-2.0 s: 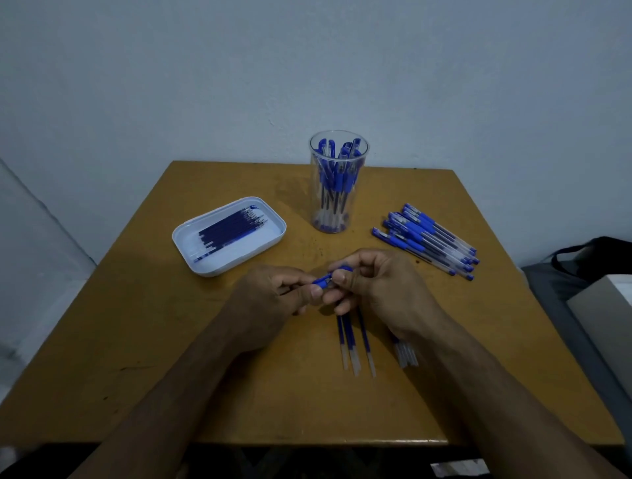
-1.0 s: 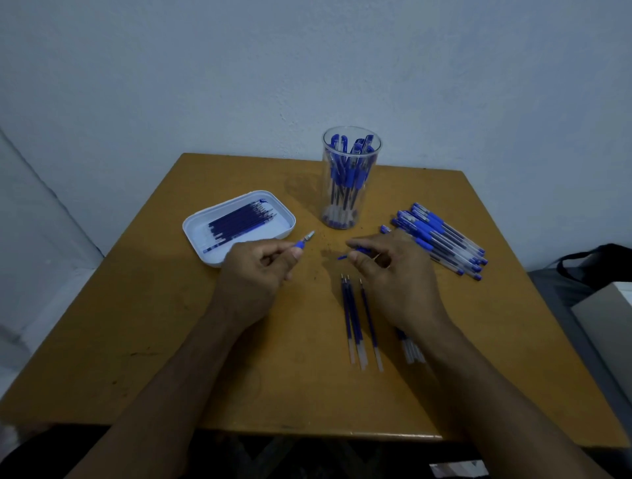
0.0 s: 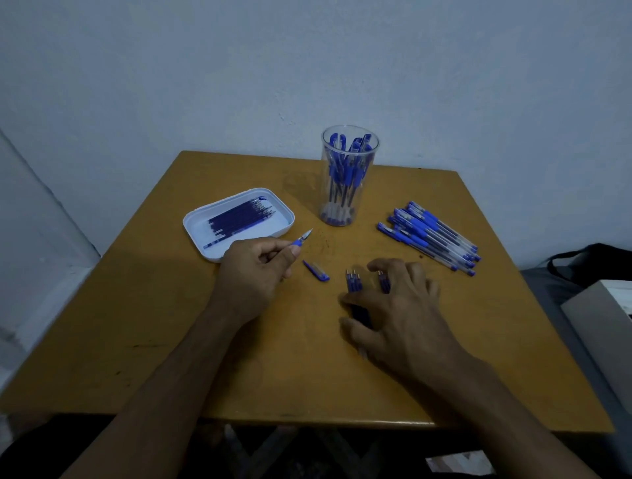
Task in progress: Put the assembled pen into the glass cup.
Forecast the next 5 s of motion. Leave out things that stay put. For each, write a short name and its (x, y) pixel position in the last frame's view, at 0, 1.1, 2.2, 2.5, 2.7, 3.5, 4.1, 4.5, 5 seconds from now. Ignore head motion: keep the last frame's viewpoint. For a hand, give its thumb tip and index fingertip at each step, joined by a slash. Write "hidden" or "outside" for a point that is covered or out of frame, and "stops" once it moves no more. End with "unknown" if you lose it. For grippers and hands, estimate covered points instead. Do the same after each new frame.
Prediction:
clear pen with blue grip: (295, 244) (298, 245) (323, 280) (329, 283) (325, 282) (327, 279) (304, 250) (314, 257) (315, 269)
small metal pen tip: (307, 234) (309, 235) (343, 275) (346, 275) (348, 275) hidden hidden hidden (330, 297)
dark blue ink refill: hidden hidden hidden hidden hidden hidden (318, 236) (330, 243) (373, 236)
bunch of dark blue refills: (363, 306) (388, 307) (391, 335) stops
left hand: (293, 244)/(297, 244) (296, 246)/(298, 246) (325, 284)/(328, 286) (327, 288)/(331, 282) (329, 284)/(330, 282) (325, 283)/(330, 278) (299, 252)/(306, 252) (309, 262)/(315, 263) (310, 272)/(320, 267)
right hand: (340, 321)/(339, 291) (361, 315)/(358, 290) (332, 282)/(333, 276) (342, 269)/(344, 285) (336, 274)/(335, 265) (343, 264)/(344, 272) (328, 292)/(326, 281) (326, 276)/(325, 270) (415, 213)/(406, 214)

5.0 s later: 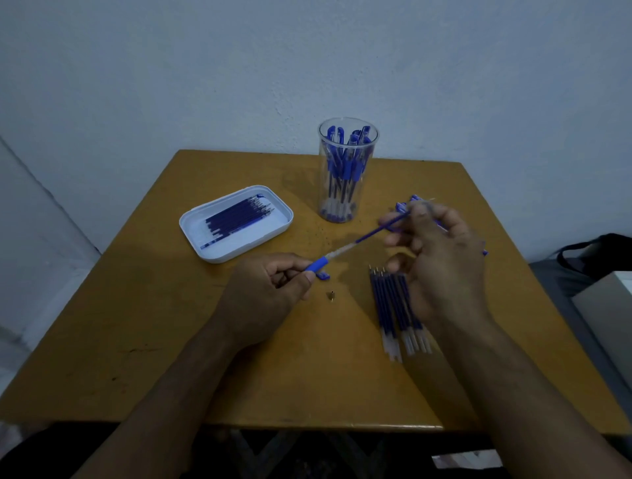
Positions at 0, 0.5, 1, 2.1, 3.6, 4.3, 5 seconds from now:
clear pen with blue grip: (313, 268) (309, 267) (308, 265) (307, 261) (162, 209) (295, 247) (320, 264)
dark blue ink refill: (373, 232) (363, 312) (361, 303) hidden hidden hidden hidden
blue ink refill with markings: (236, 230) (236, 230) (236, 230) (236, 230) hidden (368, 211) (386, 220)
bunch of dark blue refills: (397, 310) (386, 306) (376, 303) (386, 298) hidden (389, 314) (389, 314)
left hand: (308, 272)/(319, 265) (307, 271)/(317, 267) (306, 270)/(315, 265) (304, 266)/(312, 259) (161, 213)/(165, 205) (291, 254)/(297, 245) (317, 273)/(327, 257)
right hand: (416, 207)/(407, 208) (356, 280)/(359, 259) (339, 309)/(345, 275) (356, 299)/(355, 270) (227, 226)/(220, 221) (351, 238)/(341, 244) (367, 226)/(358, 237)

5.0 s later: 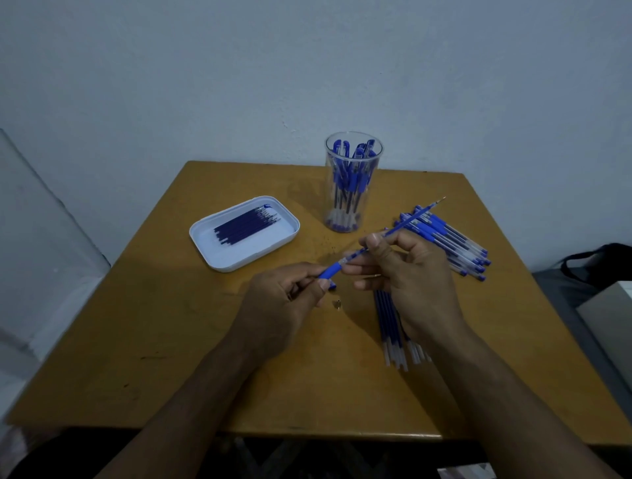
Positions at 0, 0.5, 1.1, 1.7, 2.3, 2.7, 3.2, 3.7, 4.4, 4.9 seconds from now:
clear pen with blue grip: (327, 274) (330, 275) (312, 258) (331, 279) (333, 282) (334, 283) (333, 283) (326, 274) (300, 256) (318, 268)
blue pen cap: (331, 286) (331, 286) (331, 286) (331, 286) (331, 286) (331, 286) (331, 286) (331, 286) (326, 290) (361, 254)
small metal pen tip: (337, 304) (337, 304) (337, 304) (372, 254) (356, 271) (355, 268) (353, 265) (351, 262) (317, 238) (339, 252)
blue ink refill with markings: (391, 231) (380, 241) (325, 236) (355, 265) hidden hidden hidden hidden hidden hidden
left hand: (324, 282)/(333, 267) (326, 285)/(335, 266) (308, 266)/(316, 258) (328, 289)/(335, 270) (330, 292)/(334, 269) (330, 293)/(335, 270) (330, 293)/(336, 272) (321, 281)/(327, 260) (297, 263)/(295, 246) (316, 275)/(320, 257)
right hand: (373, 237)/(364, 248) (359, 248)/(351, 254) (344, 277)/(342, 276) (377, 253)/(372, 252) (360, 263)/(359, 275) (359, 263)/(360, 281) (353, 271)/(351, 265) (348, 262)/(347, 248) (333, 288)/(322, 270) (369, 249)/(372, 242)

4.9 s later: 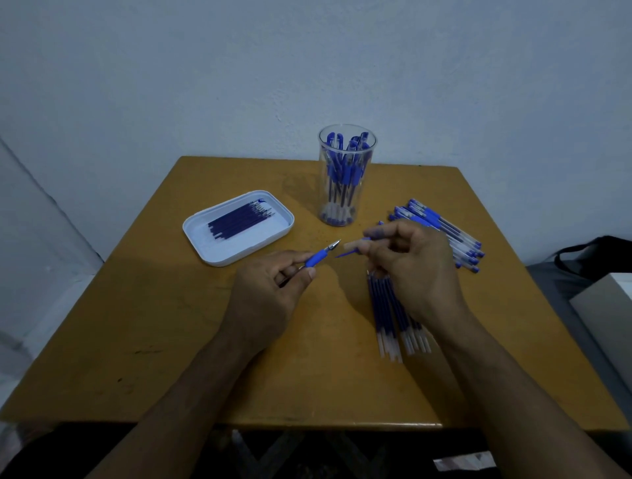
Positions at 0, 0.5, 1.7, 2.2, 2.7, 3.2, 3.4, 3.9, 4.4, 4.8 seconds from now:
clear pen with blue grip: (313, 261) (322, 264) (370, 183) (358, 111) (342, 167) (348, 170) stops
blue pen cap: (355, 247) (345, 248) (411, 159) (365, 79) (357, 114) (351, 140) stops
clear pen with blue grip: (418, 242) (418, 242) (418, 242) (418, 242) (418, 242) hidden hidden hidden (333, 277) (336, 273)
blue pen cap: (388, 228) (388, 228) (388, 228) (388, 228) (388, 228) (388, 228) (384, 226) (389, 218) (362, 235) (354, 258)
left hand: (311, 268)/(314, 250) (319, 272)/(323, 248) (326, 261)/(322, 230) (339, 256)/(336, 234) (339, 256)/(335, 233) (340, 256)/(335, 234) (340, 256)/(335, 234) (340, 256)/(335, 234) (330, 249)/(334, 270) (335, 275)/(338, 279)
right hand: (363, 240)/(366, 233) (358, 243)/(355, 231) (400, 162)/(424, 134) (368, 91)/(362, 57) (345, 126)/(344, 132) (395, 224)/(390, 233) (394, 227)/(389, 232) (390, 218)/(396, 212) (351, 241)/(356, 240) (348, 261)/(343, 262)

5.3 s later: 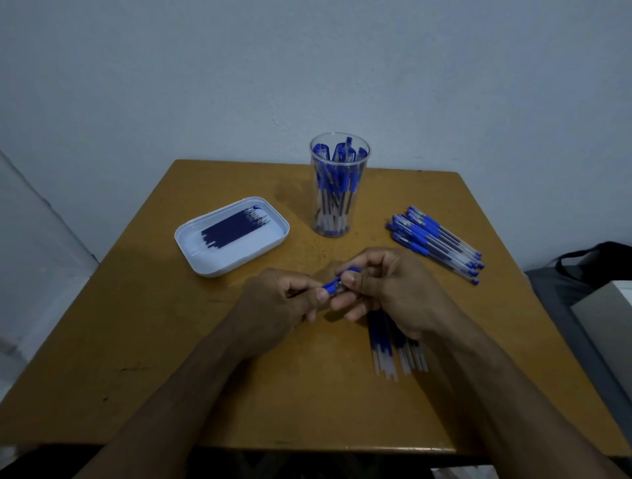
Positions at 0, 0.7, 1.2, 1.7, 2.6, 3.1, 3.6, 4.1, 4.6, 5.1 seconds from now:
clear pen with blue grip: (328, 289) (298, 257) (307, 267) (326, 293) (325, 290) (325, 289) (323, 287) (310, 271) (320, 279) (318, 274)
blue pen cap: (347, 276) (362, 255) (326, 284) (331, 282) stops
small metal pen tip: hidden (307, 243) (320, 252) (342, 284) (344, 280) (347, 275) (350, 270) (336, 299) (333, 304) (333, 304)
dark blue ink refill: hidden hidden hidden hidden hidden hidden (341, 276) (325, 254) (339, 267) (414, 251)
left hand: (324, 290)/(332, 298) (292, 260)/(301, 263) (302, 271)/(305, 261) (325, 299)/(330, 276) (320, 292)/(329, 278) (321, 292)/(329, 276) (318, 291)/(327, 278) (305, 275)/(311, 266) (318, 286)/(324, 264) (314, 280)/(318, 262)
right hand: (344, 276)/(338, 276) (360, 254)/(353, 243) (338, 289)/(325, 274) (340, 256)/(346, 295) (339, 285)/(335, 266) (341, 269)/(345, 283) (350, 267)/(346, 268) (332, 296)/(330, 287) (337, 270)/(330, 275) (433, 228)/(426, 226)

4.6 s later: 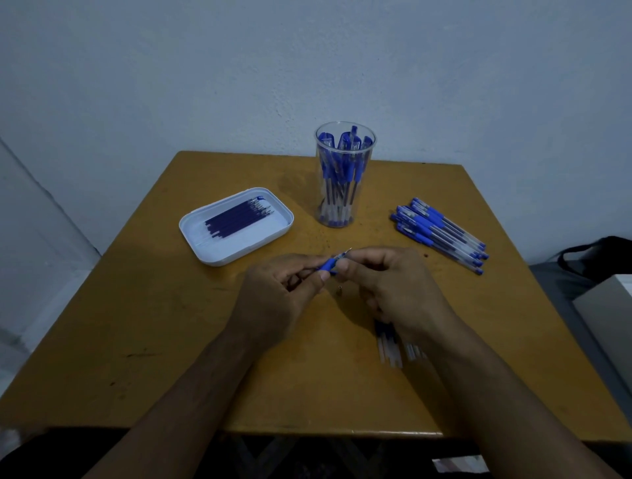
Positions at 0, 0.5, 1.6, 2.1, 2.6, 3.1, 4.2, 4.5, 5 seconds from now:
bunch of dark blue refills: (393, 338) (393, 338) (374, 300) (382, 305) (383, 302) (386, 332) stops
clear pen with blue grip: (326, 267) (323, 262) (326, 264) (327, 264) (327, 264) (279, 235) (149, 225) (178, 214) (299, 241)
dark blue ink refill: (345, 254) (419, 239) (368, 311) hidden hidden hidden hidden hidden hidden
dark blue ink refill: hidden hidden hidden hidden hidden hidden hidden (237, 212) (341, 202)
left hand: (324, 274)/(329, 252) (319, 268)/(323, 250) (322, 270)/(326, 252) (322, 270)/(326, 251) (323, 270)/(326, 251) (276, 239)/(278, 230) (146, 225)/(151, 226) (171, 218)/(178, 212) (293, 251)/(298, 236)
right hand: (343, 257)/(336, 262) (439, 216)/(432, 214) (347, 296)/(349, 273) (358, 312)/(354, 281) (358, 305)/(356, 278) (322, 274)/(317, 254) (230, 233)/(220, 233) (241, 219)/(225, 219) (330, 219)/(323, 219)

